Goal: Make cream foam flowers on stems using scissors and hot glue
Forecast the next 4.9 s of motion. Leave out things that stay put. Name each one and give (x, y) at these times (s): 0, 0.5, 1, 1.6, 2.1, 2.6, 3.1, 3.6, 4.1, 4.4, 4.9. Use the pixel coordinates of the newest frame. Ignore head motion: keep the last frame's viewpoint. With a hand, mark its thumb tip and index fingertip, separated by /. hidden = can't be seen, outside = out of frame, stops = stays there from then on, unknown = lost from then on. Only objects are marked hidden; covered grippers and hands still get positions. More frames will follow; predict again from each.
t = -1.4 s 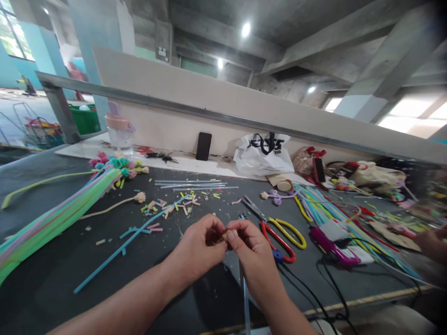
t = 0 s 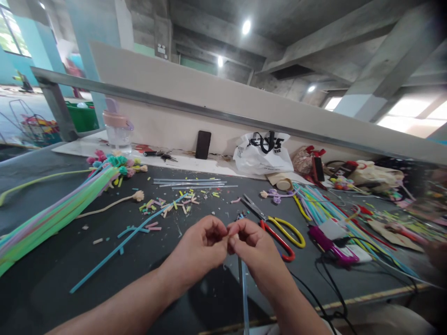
cream flower with long stem: (228, 239) (197, 280) (196, 282) (194, 284) (210, 276) (233, 210) (192, 227) (191, 226) (213, 215) (217, 224) (213, 236)
left hand: (225, 242)/(225, 234) (229, 241)/(231, 256) (231, 248)/(230, 257) (233, 249)/(231, 260) (225, 235)/(219, 245) (228, 236)/(221, 236) (230, 234)/(223, 238) (227, 232)/(223, 238) (204, 207)/(201, 214) (209, 217)/(207, 207) (221, 241)/(223, 240)
right hand: (227, 239)/(232, 236) (235, 243)/(238, 240) (231, 249)/(236, 246) (230, 249)/(235, 247) (250, 234)/(251, 231) (246, 227)/(247, 221) (235, 233)/(238, 231) (234, 232)/(238, 230) (247, 225)/(251, 223) (241, 227)/(246, 226) (227, 236)/(233, 236)

